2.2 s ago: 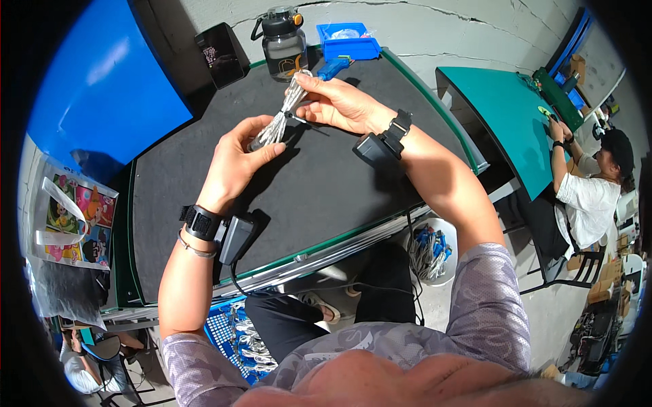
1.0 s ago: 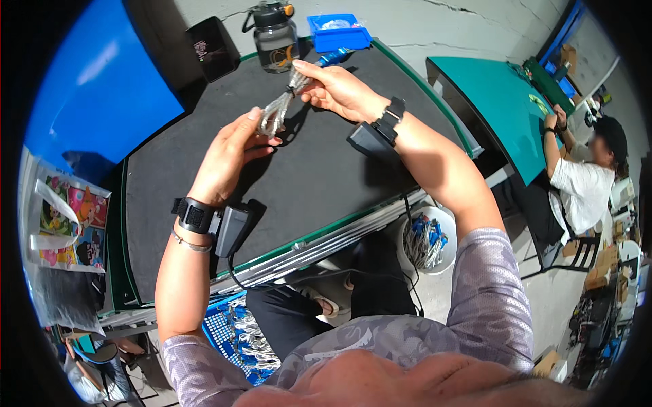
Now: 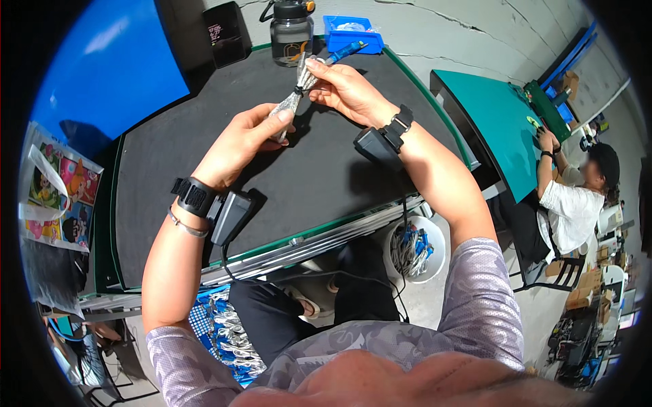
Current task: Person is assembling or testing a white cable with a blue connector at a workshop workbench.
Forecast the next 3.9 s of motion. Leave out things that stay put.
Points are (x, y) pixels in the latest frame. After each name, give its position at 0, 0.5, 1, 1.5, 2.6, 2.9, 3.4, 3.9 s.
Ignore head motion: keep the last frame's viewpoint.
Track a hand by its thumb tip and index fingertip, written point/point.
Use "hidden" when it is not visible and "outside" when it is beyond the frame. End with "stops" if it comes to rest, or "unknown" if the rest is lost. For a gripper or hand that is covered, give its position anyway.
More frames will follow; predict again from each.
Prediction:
white cable bundle with blue connector and black tie: (300, 89) (294, 95) (295, 96) (293, 94) (293, 91) (294, 94) (293, 93) (288, 97)
left hand: (288, 111)/(294, 119) (288, 126)/(282, 122) (288, 129)/(284, 120) (285, 117)/(292, 122) (287, 120)/(287, 117) (289, 126)/(283, 115) (289, 124)/(285, 117) (280, 132)/(272, 108)
right hand: (312, 63)/(302, 81) (297, 85)/(285, 93) (293, 94)/(283, 86) (297, 85)/(285, 84) (301, 73)/(287, 86) (295, 80)/(292, 95) (299, 75)/(287, 92) (305, 69)/(292, 94)

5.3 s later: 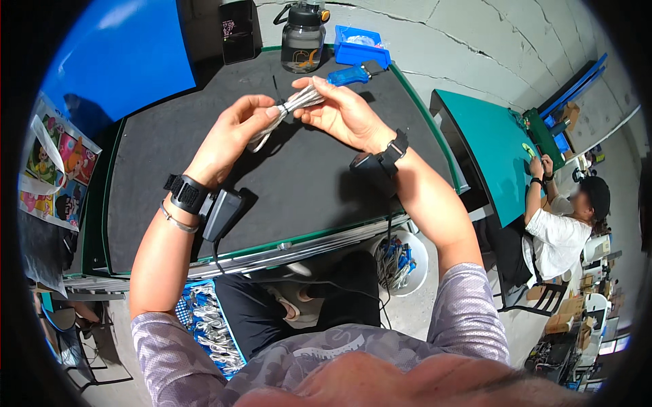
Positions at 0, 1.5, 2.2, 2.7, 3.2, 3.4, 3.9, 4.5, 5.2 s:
white cable bundle with blue connector and black tie: (287, 106) (302, 110) (303, 104) (302, 97) (298, 104) (293, 103) (290, 106) (308, 101) (300, 104)
left hand: (273, 107)/(276, 106) (291, 134)/(292, 129) (291, 144)/(287, 117) (287, 125)/(289, 115) (286, 127)/(288, 119) (282, 121)/(285, 116) (275, 118)/(278, 125) (269, 143)/(272, 140) (265, 120)/(271, 122)
right hand: (321, 79)/(296, 87) (328, 78)/(307, 87) (324, 75)/(311, 81) (315, 79)/(305, 87) (309, 85)/(300, 99) (324, 70)/(300, 103) (337, 59)/(319, 93) (301, 172)/(257, 175) (332, 389)/(306, 371)

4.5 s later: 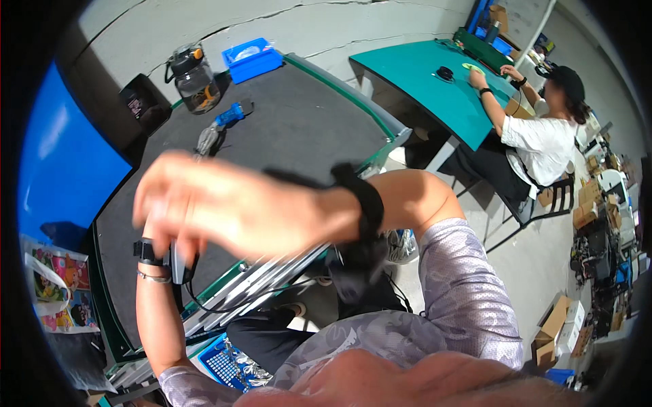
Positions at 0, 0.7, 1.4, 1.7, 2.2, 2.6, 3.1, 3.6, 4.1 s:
white cable bundle with blue connector and black tie: (211, 135) (208, 141) (175, 140) (161, 149) (90, 296) outside (254, 392) (243, 373) hidden
white cable bundle with blue connector and red board: hidden hidden hidden hidden hidden hidden (413, 221) (437, 193) (414, 121)
left hand: (196, 187)/(201, 183) (187, 169)/(195, 168) (148, 171)/(154, 167) (138, 190)/(140, 178) (124, 351)/(113, 327) outside (258, 393)/(264, 391) (244, 375)/(248, 372) (136, 323)/(135, 311)
right hand: (152, 205)/(147, 220) (295, 381)/(258, 367) (424, 251)/(424, 255) (401, 241)/(399, 244) (393, 249)/(395, 241) (402, 235)/(401, 236) (412, 215)/(411, 219) (443, 188)/(438, 192) (425, 124)/(399, 123)

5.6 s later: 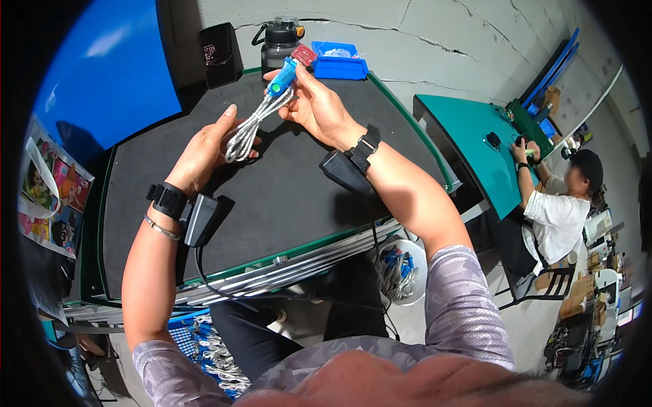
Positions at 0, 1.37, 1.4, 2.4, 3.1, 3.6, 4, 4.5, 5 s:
white cable bundle with blue connector and red board: (262, 112) (273, 107) (273, 108) (274, 108) (275, 110) (273, 111) (276, 120) (276, 129) (279, 115)
left hand: (235, 106)/(255, 127) (257, 127)/(263, 129) (258, 128)/(263, 129) (255, 123)/(266, 138) (260, 130)/(264, 132) (270, 146)/(274, 137) (267, 141)/(263, 139) (260, 130)/(258, 138) (260, 127)/(265, 134)
right hand: (304, 62)/(270, 77) (303, 63)/(269, 77) (303, 63)/(268, 78) (298, 66)/(276, 79) (297, 66)/(275, 86) (292, 70)/(268, 82) (280, 80)/(267, 102) (270, 91)/(262, 111) (286, 73)/(274, 94)

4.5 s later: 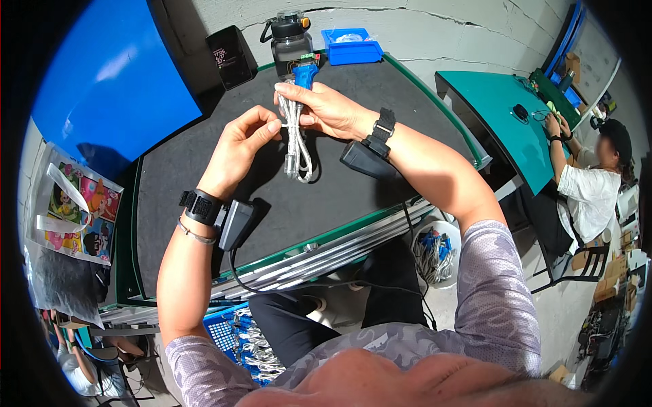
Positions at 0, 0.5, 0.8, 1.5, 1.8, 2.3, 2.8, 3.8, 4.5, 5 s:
white cable bundle with blue connector and red board: (293, 120) (295, 107) (284, 98) (274, 100) (278, 101) (271, 99) (267, 99) (272, 100) (289, 98) (291, 98)
left hand: (278, 124)/(278, 131) (277, 120)/(284, 127) (285, 129)/(280, 116) (257, 109)/(275, 126) (263, 108)/(286, 128) (260, 113)/(276, 113) (268, 119)/(270, 111) (276, 128)/(266, 115) (279, 128)/(273, 120) (262, 108)/(274, 115)
right hand: (282, 84)/(277, 105) (296, 66)/(288, 87) (304, 60)/(287, 75) (299, 67)/(279, 69) (293, 70)/(277, 72) (309, 53)/(297, 63) (315, 50)/(293, 50) (287, 84)/(275, 79) (314, 52)/(282, 73) (313, 51)/(294, 72)

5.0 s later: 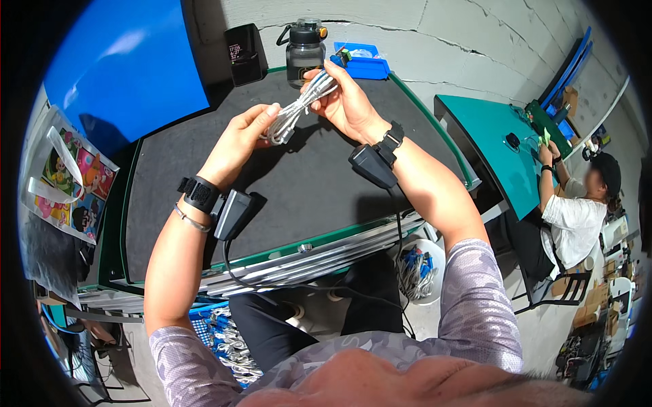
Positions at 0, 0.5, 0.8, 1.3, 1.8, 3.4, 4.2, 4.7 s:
left hand: (275, 108)/(284, 117) (287, 123)/(285, 117) (290, 130)/(281, 112) (291, 132)/(283, 116) (282, 121)/(285, 115) (277, 121)/(286, 126) (273, 109)/(292, 128) (271, 106)/(291, 124)
right hand: (330, 61)/(309, 78) (331, 62)/(313, 78) (328, 64)/(312, 78) (330, 63)/(314, 80) (336, 59)/(310, 77) (339, 57)/(311, 71) (318, 72)/(302, 81) (315, 76)/(301, 80)

